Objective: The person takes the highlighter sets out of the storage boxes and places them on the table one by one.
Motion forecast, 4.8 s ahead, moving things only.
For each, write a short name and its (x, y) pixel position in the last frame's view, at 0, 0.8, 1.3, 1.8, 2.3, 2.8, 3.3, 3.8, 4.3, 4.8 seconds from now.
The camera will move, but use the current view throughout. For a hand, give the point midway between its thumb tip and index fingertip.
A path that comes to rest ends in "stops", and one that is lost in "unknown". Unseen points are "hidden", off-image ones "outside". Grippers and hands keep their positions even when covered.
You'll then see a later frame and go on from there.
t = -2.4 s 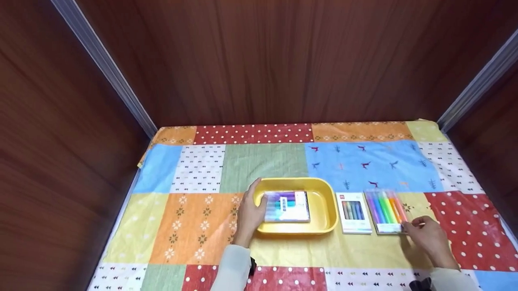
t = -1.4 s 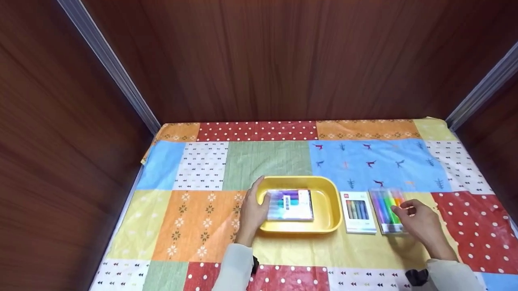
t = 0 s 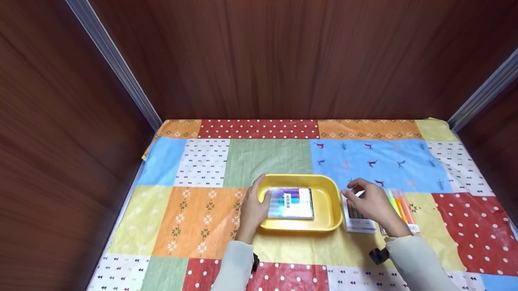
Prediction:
right hand: (348, 187) (329, 186) (321, 187) (319, 186) (311, 189) (306, 190) (305, 190) (301, 195) (303, 201) (298, 204)

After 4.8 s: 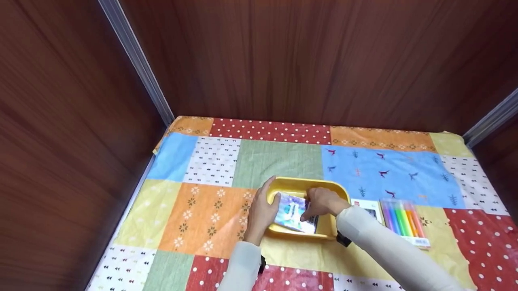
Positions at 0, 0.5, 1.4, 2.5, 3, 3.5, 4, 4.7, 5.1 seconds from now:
clear pack of purple, teal and blue highlighters: (295, 213) (297, 213) (305, 211) (316, 204) (326, 197) (337, 191) (355, 185) (384, 183) (407, 184)
right hand: (307, 209) (312, 207) (324, 208) (335, 204) (347, 200) (357, 196) (375, 193) (403, 192) (425, 193)

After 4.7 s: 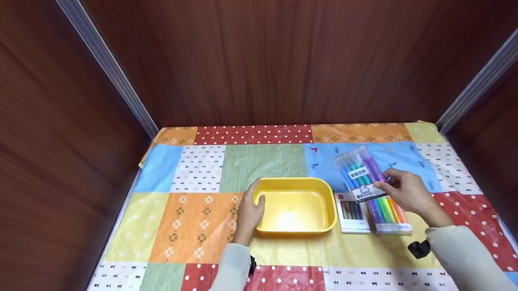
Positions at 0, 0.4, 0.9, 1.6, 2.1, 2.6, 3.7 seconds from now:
clear pack of purple, teal and blue highlighters: (362, 174) (383, 173) (409, 178) (422, 187) (423, 199) (422, 207) (423, 207)
right hand: (380, 181) (400, 180) (424, 184) (440, 192) (447, 200) (447, 211) (431, 199)

